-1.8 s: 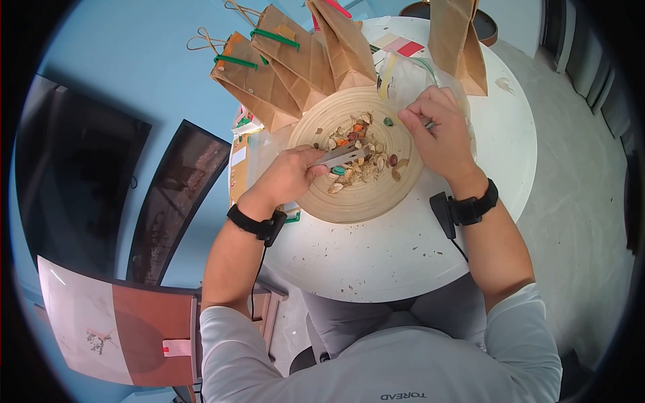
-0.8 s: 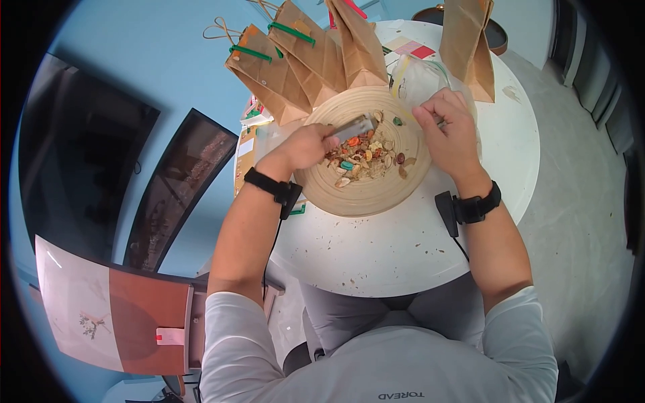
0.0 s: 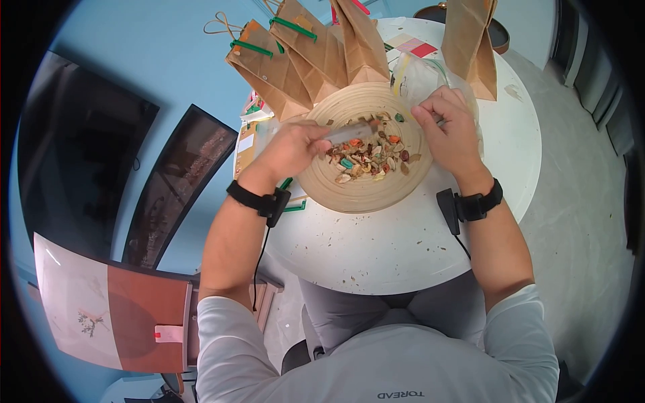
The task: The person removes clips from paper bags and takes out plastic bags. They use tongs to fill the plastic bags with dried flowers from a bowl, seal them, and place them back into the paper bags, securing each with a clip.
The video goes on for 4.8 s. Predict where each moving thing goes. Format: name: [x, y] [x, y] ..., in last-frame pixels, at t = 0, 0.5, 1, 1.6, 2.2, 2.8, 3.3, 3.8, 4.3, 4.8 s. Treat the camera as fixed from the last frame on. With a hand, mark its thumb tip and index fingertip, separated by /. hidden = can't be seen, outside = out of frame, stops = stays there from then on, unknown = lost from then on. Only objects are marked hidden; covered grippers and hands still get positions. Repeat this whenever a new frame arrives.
metal tongs: [349, 133] [376, 94] [323, 157] [337, 151] [333, 105] [323, 160] [325, 169] [332, 146] [324, 124] [360, 162]
clear plastic zip bag: [433, 87] [435, 85] [427, 88] [426, 86] stops
left hand: [328, 146]/[330, 135] [353, 111]/[352, 88] [308, 174]/[310, 157] [320, 164]/[321, 152] [316, 122]/[310, 118] [309, 182]/[305, 168] [308, 189]/[304, 182] [314, 163]/[316, 170] [312, 143]/[303, 142] [346, 181]/[341, 171]

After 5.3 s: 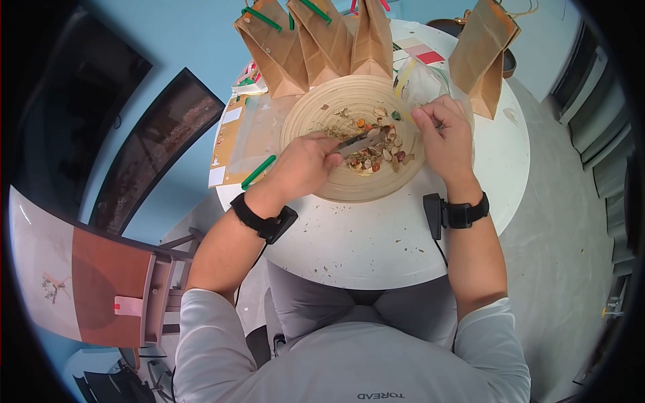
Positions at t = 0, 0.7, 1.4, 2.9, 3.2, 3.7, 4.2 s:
metal tongs: [359, 143] [382, 86] [357, 130] [350, 150] [368, 130] [354, 112] [349, 116]
left hand: [338, 158]/[338, 147] [363, 111]/[359, 90] [334, 144]/[334, 133] [342, 167]/[349, 142] [345, 148]/[345, 131] [334, 130]/[330, 117] [332, 130]/[329, 120]
right hand: [414, 113]/[418, 117] [415, 113]/[420, 117] [418, 110]/[422, 115] [425, 107]/[429, 112] [421, 109]/[426, 114] stops

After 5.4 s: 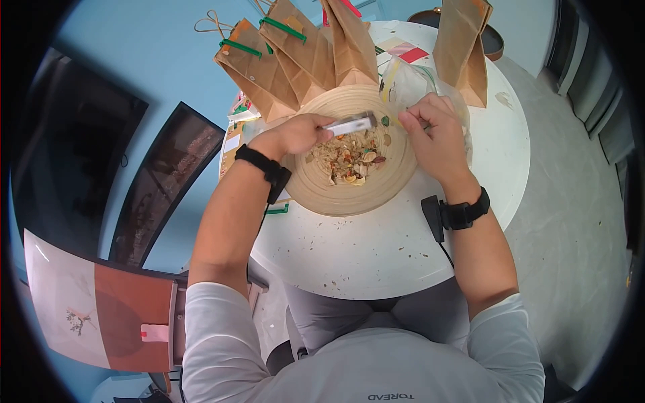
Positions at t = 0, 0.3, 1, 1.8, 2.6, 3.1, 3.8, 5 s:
metal tongs: [349, 125] [341, 158] [346, 150] [310, 158] [331, 154] [345, 84] [298, 153] [327, 187]
left hand: [331, 135]/[337, 127] [324, 164]/[336, 150] [324, 156]/[332, 144] [291, 178]/[304, 154] [309, 166]/[316, 153] [333, 100]/[330, 88] [285, 176]/[280, 172] [330, 205]/[331, 181]

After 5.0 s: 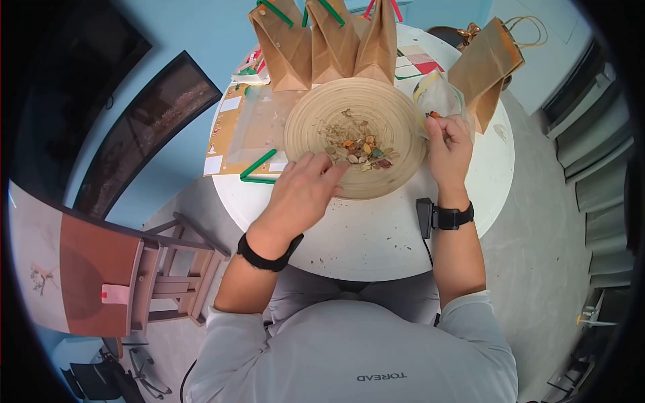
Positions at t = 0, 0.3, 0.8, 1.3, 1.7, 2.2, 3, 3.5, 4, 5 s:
metal tongs: [340, 169] [353, 144] [360, 150] [354, 117] [372, 122] [366, 139] [412, 100] [336, 153] [331, 152] [340, 160]
clear plastic zip bag: [442, 103] [444, 105] [455, 115] [455, 125] [461, 122] [458, 125] [459, 128] [454, 119] stops
left hand: [338, 187]/[345, 165] [330, 160]/[332, 142] [337, 162]/[341, 152] [345, 121]/[350, 116] [344, 143]/[351, 117] [346, 150]/[352, 137] [393, 115]/[391, 110] [308, 169]/[317, 150] [310, 159]/[314, 147] [319, 172]/[319, 159]
right hand: [428, 122]/[431, 127] [426, 123]/[429, 128] [426, 125]/[431, 130] [415, 136]/[422, 138] [429, 127]/[434, 131] [426, 128]/[431, 130] [418, 134]/[423, 136] [423, 129]/[430, 134] stops

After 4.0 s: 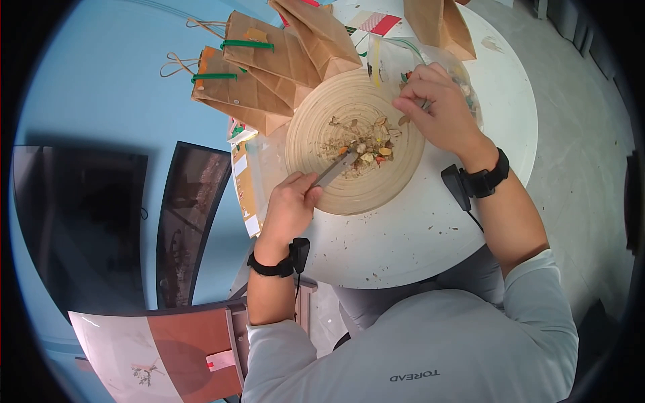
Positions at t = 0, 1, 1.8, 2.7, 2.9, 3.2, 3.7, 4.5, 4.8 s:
metal tongs: [334, 171] [344, 176] [334, 151] [380, 124] [352, 145] [342, 164] [346, 155] [338, 165] [332, 165]
left hand: [317, 189]/[316, 176] [329, 199]/[324, 186] [318, 175]/[314, 160] [362, 146]/[359, 130] [329, 168]/[328, 148] [324, 188]/[330, 165] [326, 172]/[328, 156] [316, 186]/[316, 164] [315, 184]/[315, 167]
right hand: [398, 103]/[406, 103] [399, 99]/[408, 100] [397, 105]/[405, 104] [403, 90]/[411, 91] [403, 91]/[411, 92] [403, 91]/[412, 93] [403, 95]/[408, 93] [397, 103]/[404, 100] [397, 104]/[404, 102]

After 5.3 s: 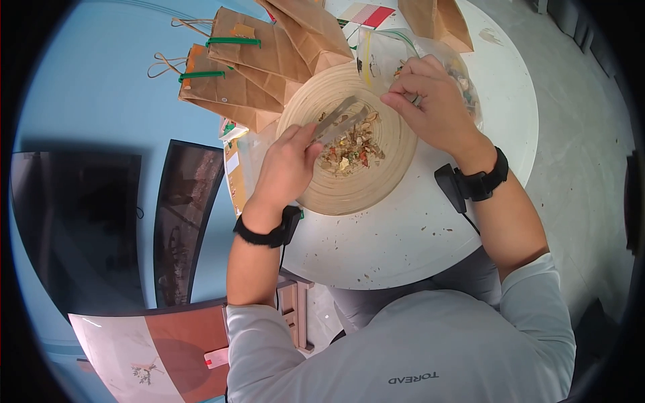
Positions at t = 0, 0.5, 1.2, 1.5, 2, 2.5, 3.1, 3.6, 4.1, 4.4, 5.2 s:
metal tongs: [339, 121] [322, 158] [319, 162] [345, 107] [340, 147] [324, 140] [308, 159] [321, 142] [336, 109] [338, 99] [322, 168]
left hand: [319, 144]/[316, 126] [302, 181]/[301, 159] [301, 186]/[298, 171] [324, 136]/[321, 113] [318, 166]/[320, 145] [306, 161]/[304, 145] [297, 179]/[297, 156] [303, 159]/[304, 145] [320, 136]/[316, 117] [324, 125]/[318, 108] [311, 197]/[304, 177]
right hand: [387, 100]/[394, 97] [385, 100]/[395, 99] [385, 105]/[391, 99] [382, 115]/[388, 108] [385, 105]/[393, 102] [384, 106]/[392, 103] [388, 97]/[398, 96] [388, 97]/[396, 93] [385, 108]/[392, 104] [396, 83]/[404, 84] [392, 88]/[400, 88]

